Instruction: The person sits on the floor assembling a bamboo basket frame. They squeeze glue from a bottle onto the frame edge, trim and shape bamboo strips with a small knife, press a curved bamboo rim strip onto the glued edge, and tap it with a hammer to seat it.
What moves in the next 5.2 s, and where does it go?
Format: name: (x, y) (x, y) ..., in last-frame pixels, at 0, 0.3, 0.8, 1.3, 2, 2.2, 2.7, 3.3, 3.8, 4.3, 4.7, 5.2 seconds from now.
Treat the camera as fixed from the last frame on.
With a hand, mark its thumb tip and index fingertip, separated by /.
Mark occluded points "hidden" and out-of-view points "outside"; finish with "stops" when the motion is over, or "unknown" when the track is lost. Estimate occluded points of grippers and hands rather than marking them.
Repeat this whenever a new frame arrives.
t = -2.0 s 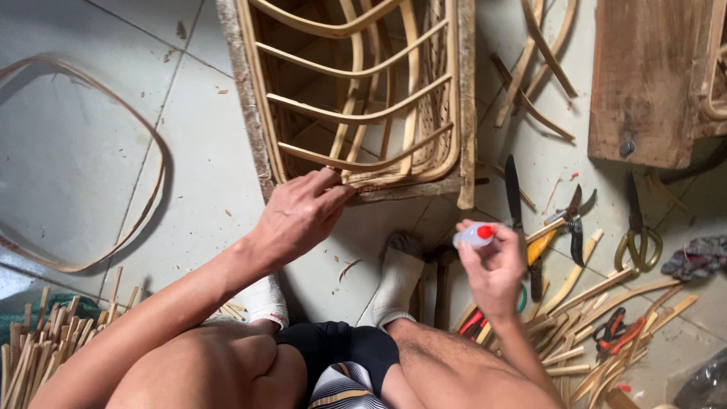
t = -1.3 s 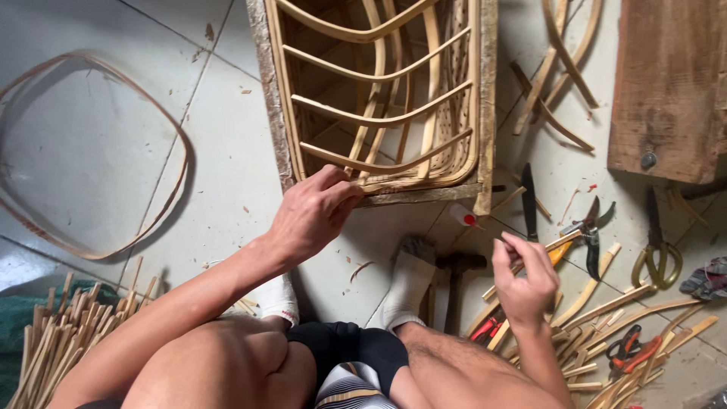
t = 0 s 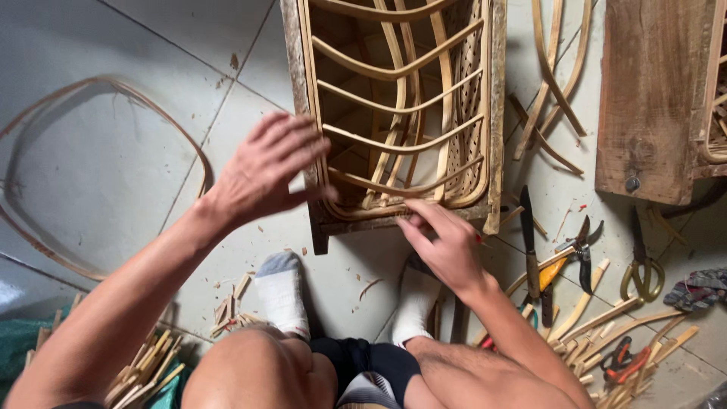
black-bladed knife with wooden handle: (529, 244) (529, 244) (529, 244) (520, 247) (432, 265) (418, 254) (424, 245) (434, 226) (427, 223) (428, 238) (427, 238) (524, 229)
bamboo basket in wooden frame: (398, 100) (393, 95) (398, 91) (404, 76) (414, 97) stops
left hand: (330, 198)/(327, 143) (328, 262)/(338, 199) (355, 264)/(372, 200) (365, 244)/(390, 201) (375, 241)/(382, 211) (376, 219)/(357, 217) (389, 218)/(356, 222) (393, 234)/(381, 229) (388, 219)/(392, 210) (391, 216)/(390, 210) (390, 216)/(391, 211) (391, 221)/(393, 202)
right hand: (407, 225)/(411, 215) (400, 242)/(392, 251) (459, 203)/(448, 204) (512, 218)/(525, 220) (417, 270)/(434, 238) (409, 264)/(419, 232) (415, 254)/(422, 224) (424, 240)/(430, 210) (426, 237)/(430, 208) (428, 251)/(433, 222) (426, 255)/(427, 226) (499, 231)/(522, 207)

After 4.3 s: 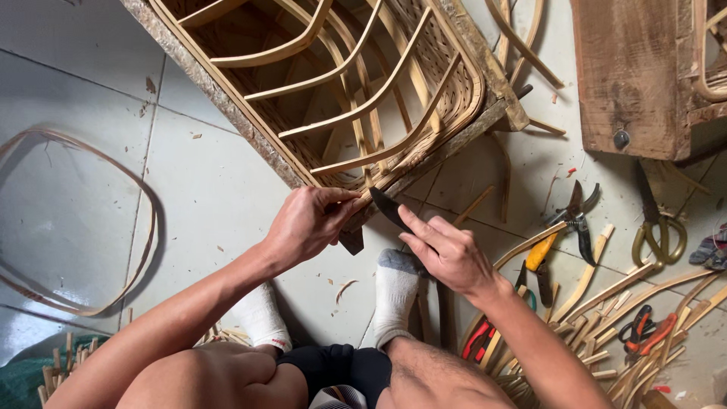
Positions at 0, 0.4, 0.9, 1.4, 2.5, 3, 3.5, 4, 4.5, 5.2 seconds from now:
black-bladed knife with wooden handle: (404, 222) (402, 223) (509, 198) (487, 212) (436, 233) (430, 229) (414, 239) (451, 233) (440, 227) (452, 220)
bamboo basket in wooden frame: (329, 75) (329, 75) (329, 75) (309, 75) (308, 95) (309, 93) (309, 88) stops
left hand: (359, 205)/(361, 198) (357, 205)/(361, 198) (354, 212)/(354, 191) (341, 236)/(331, 210) (327, 241)/(319, 216) (328, 240)/(320, 215) (329, 237)/(322, 212) (351, 238)/(357, 206) (357, 244)/(366, 210) (357, 238)/(365, 206)
right hand: (408, 236)/(405, 204) (405, 241)/(398, 211) (484, 203)/(503, 173) (479, 233)/(480, 200) (418, 209)/(412, 214) (413, 207)/(407, 215) (401, 211)/(392, 215) (446, 250)/(454, 216) (437, 239)/(438, 206) (450, 235)/(456, 203)

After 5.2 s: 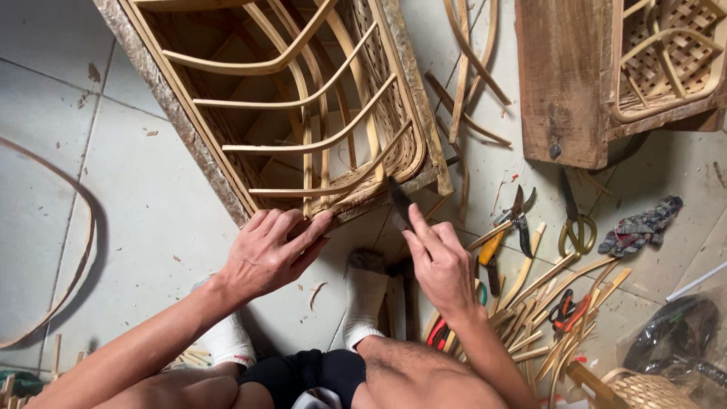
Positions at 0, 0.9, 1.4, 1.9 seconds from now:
black-bladed knife with wooden handle: (410, 223) (467, 231) (458, 242) (458, 242)
bamboo basket in wooden frame: (282, 93) (267, 101) (281, 94) (282, 94)
left hand: (320, 243)/(330, 211) (255, 248)/(251, 210) (223, 229)/(175, 180) (263, 247)/(246, 215)
right hand: (407, 237)/(412, 207) (441, 228)/(469, 199) (396, 204)/(408, 174) (399, 204)/(402, 188)

